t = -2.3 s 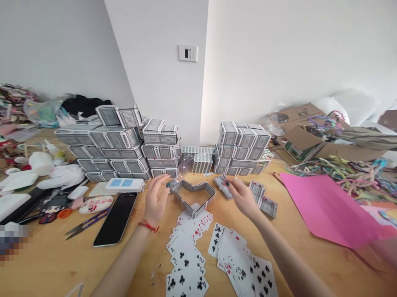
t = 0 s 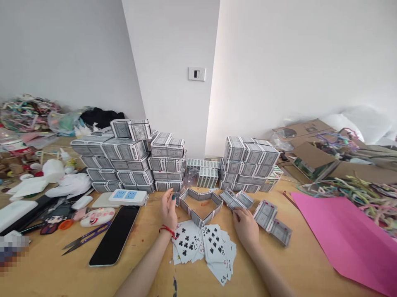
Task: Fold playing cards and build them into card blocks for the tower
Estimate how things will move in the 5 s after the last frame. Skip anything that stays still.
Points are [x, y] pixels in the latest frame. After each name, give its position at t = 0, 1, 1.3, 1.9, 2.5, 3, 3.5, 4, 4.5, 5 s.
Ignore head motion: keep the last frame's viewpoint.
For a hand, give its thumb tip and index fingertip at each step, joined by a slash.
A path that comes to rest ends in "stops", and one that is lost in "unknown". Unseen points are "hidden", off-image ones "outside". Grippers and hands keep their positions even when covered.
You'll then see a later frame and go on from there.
folded playing-card wall ring: [201, 205] [205, 213] [201, 214] [201, 214] [202, 215] [203, 215] [203, 213] [203, 214] [204, 211] [201, 210]
L-shaped folded card panel: [237, 200] [234, 202] [232, 202] [232, 203] [237, 205] [238, 204] [237, 204] [233, 205] [235, 204] [230, 210]
left hand: [173, 198]/[173, 190] [188, 205]/[191, 193] [157, 205]/[150, 194] [171, 204]/[168, 189] [195, 221]/[194, 205] [193, 222]/[193, 205] [195, 221]/[192, 203] [193, 227]/[190, 203] [195, 226]/[188, 215] [196, 226]/[191, 206]
right hand: [235, 213]/[231, 214] [234, 213]/[233, 216] [235, 213]/[233, 214] [236, 213]/[234, 213] [236, 217]/[236, 218] [241, 218]/[239, 217] [237, 216]/[240, 209] [239, 220]/[238, 213] [240, 218]/[243, 216] [239, 219]/[239, 215]

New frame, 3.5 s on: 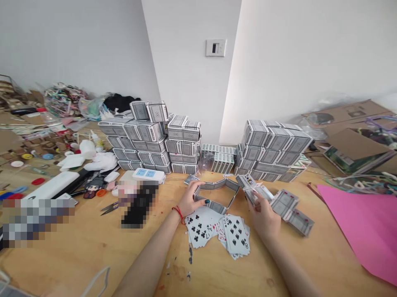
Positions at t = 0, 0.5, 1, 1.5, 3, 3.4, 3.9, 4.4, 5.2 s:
L-shaped folded card panel: [253, 189] [249, 189] [251, 189] [246, 194] [256, 197] [249, 199] stops
left hand: [208, 201]/[206, 185] [207, 206]/[203, 184] [208, 206]/[202, 195] [209, 205]/[205, 187] [201, 194]/[203, 180] [209, 196]/[208, 182] [204, 198]/[208, 183] [202, 197]/[206, 179] [202, 195]/[208, 179]
right hand: [251, 201]/[255, 195] [253, 205]/[252, 198] [254, 204]/[257, 202] [253, 203]/[253, 200] [267, 203]/[267, 201] [261, 195]/[260, 199] [264, 193]/[266, 194] [222, 179]/[216, 171] [214, 179]/[212, 177]

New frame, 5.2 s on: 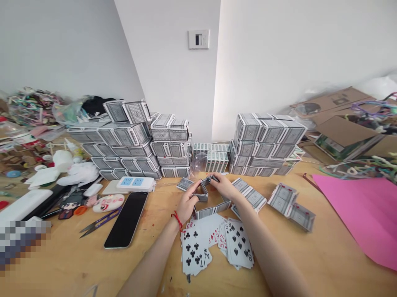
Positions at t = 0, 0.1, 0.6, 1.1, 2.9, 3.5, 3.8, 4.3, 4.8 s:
folded playing-card wall ring: [211, 200] [211, 201] [211, 201] [211, 202] [211, 200] [211, 200] [209, 201] [206, 211] [209, 213]
L-shaped folded card panel: [250, 197] [250, 197] [250, 197] [250, 197] hidden [249, 187] [236, 182] [218, 187] [213, 188]
left hand: [197, 200]/[202, 181] [198, 200]/[202, 180] [207, 201]/[203, 179] [205, 201]/[202, 180] [193, 184]/[198, 178] [190, 183]/[196, 183] [193, 188]/[199, 184] [198, 201]/[194, 183] [206, 206]/[202, 191]

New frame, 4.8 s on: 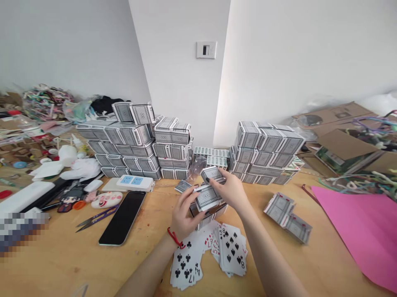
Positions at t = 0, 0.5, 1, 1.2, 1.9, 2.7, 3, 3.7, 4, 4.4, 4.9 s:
L-shaped folded card panel: [209, 191] [211, 197] [209, 197] [208, 198] [208, 198] [207, 199] stops
left hand: [202, 210]/[199, 194] [196, 216]/[196, 203] [196, 217]/[197, 208] [196, 218]/[199, 209] [196, 220]/[202, 211] [193, 221]/[200, 211] [196, 226]/[199, 209] [196, 222]/[201, 211] [197, 222]/[202, 213] stops
right hand: [212, 179]/[214, 172] [226, 200]/[222, 183] [223, 203]/[221, 188] [224, 205]/[218, 193] [222, 209]/[214, 197] [220, 208]/[212, 200] [219, 208]/[211, 199] [218, 207]/[211, 198] [218, 207]/[212, 199] [218, 207]/[212, 198] [215, 210]/[211, 200]

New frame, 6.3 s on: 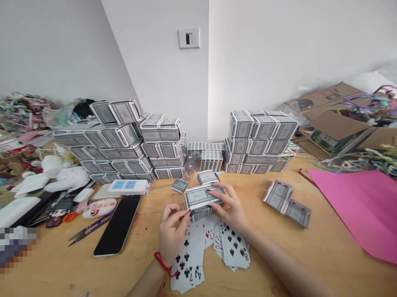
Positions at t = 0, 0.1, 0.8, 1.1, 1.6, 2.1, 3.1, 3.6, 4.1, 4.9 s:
left hand: [188, 213]/[191, 214] [187, 213]/[190, 213] [190, 216]/[193, 215] [195, 220]/[194, 215] [193, 219]/[195, 215] [192, 218]/[191, 217] [192, 215]/[186, 197] [193, 215]/[186, 196] [193, 215]/[188, 196] [195, 215]/[189, 197]

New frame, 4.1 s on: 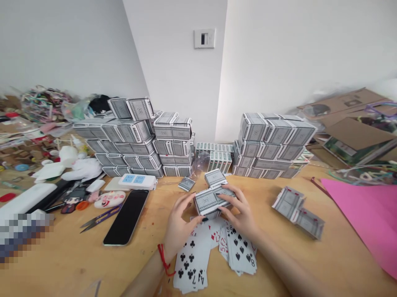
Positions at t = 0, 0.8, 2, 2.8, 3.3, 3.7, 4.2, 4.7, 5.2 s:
left hand: [201, 214]/[196, 194] [202, 214]/[197, 196] [195, 209]/[198, 200] [196, 214]/[199, 201] [195, 215]/[196, 198] [197, 220]/[197, 201] [198, 219]/[197, 201] [198, 219]/[196, 198] [198, 215]/[201, 204]

